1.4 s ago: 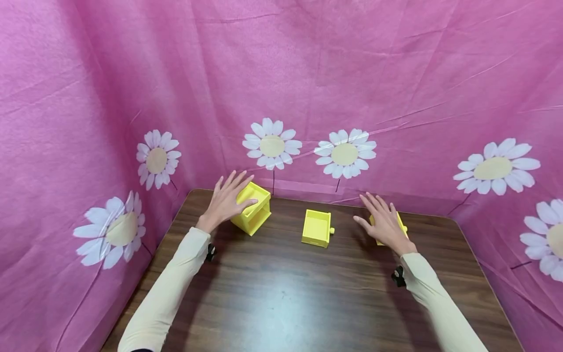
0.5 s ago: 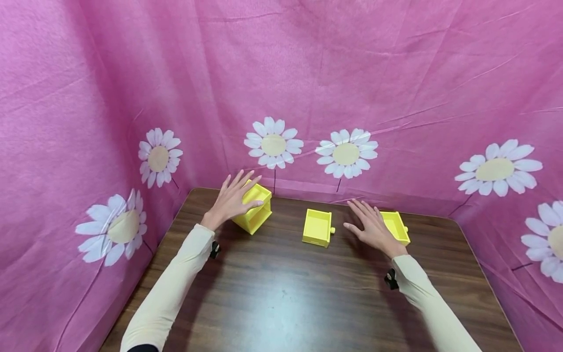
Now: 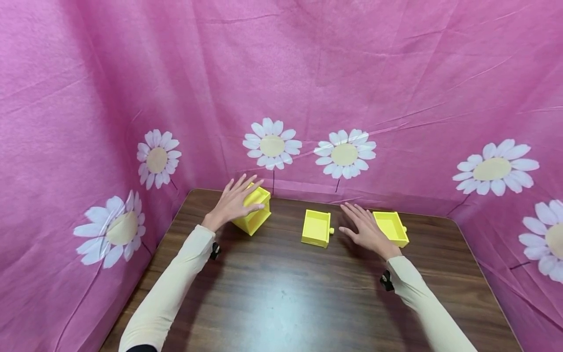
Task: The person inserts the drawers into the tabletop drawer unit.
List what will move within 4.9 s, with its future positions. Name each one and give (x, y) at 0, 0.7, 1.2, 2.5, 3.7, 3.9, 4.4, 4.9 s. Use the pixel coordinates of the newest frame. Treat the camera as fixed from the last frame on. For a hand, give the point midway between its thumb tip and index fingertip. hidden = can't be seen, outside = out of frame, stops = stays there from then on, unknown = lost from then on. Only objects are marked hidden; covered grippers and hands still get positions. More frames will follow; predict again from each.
right hand: (348, 218) (343, 223) (343, 225) (341, 229) (337, 232) stops

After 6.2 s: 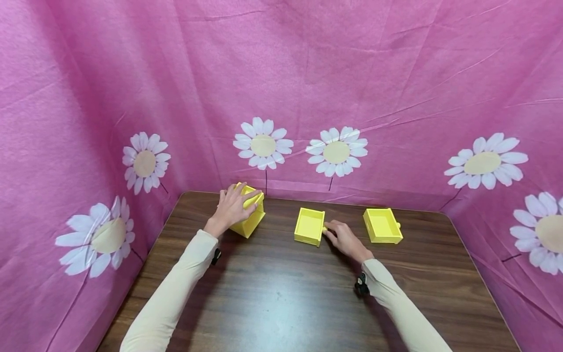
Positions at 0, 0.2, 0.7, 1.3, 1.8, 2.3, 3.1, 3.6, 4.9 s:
small yellow drawer with knob: (310, 227) (309, 226) (309, 226) (307, 224) (305, 225) (304, 226) (303, 225) (302, 225) (298, 223)

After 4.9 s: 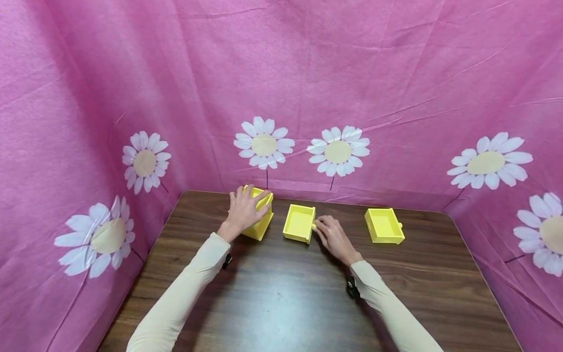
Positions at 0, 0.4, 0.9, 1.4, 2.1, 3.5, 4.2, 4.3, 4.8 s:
small yellow drawer with knob: (299, 223) (299, 222) (298, 222) (296, 223) (294, 223) (286, 224) (283, 225) stops
right hand: (319, 229) (319, 228) (317, 228) (316, 229) (313, 229) (305, 229) (302, 230) stops

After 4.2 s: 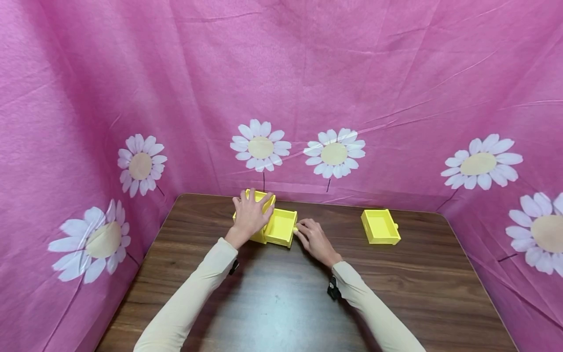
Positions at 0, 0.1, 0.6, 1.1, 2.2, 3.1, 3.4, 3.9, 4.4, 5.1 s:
right hand: (299, 232) (298, 232) (296, 232) (295, 233) (291, 233) (292, 231) (290, 231) (289, 231) (287, 230) (285, 229)

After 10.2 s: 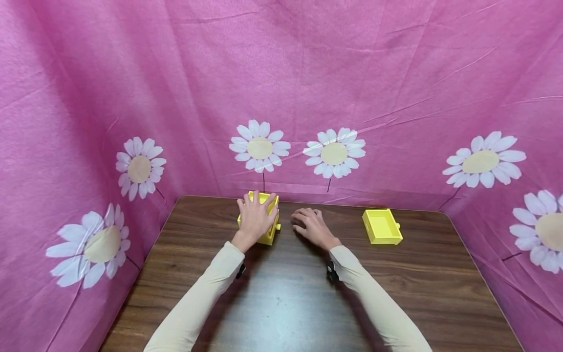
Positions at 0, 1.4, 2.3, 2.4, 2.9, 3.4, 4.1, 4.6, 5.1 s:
right hand: (298, 223) (309, 222) (316, 217) (317, 217) (318, 214) (326, 213) (333, 212) (340, 210) (345, 210)

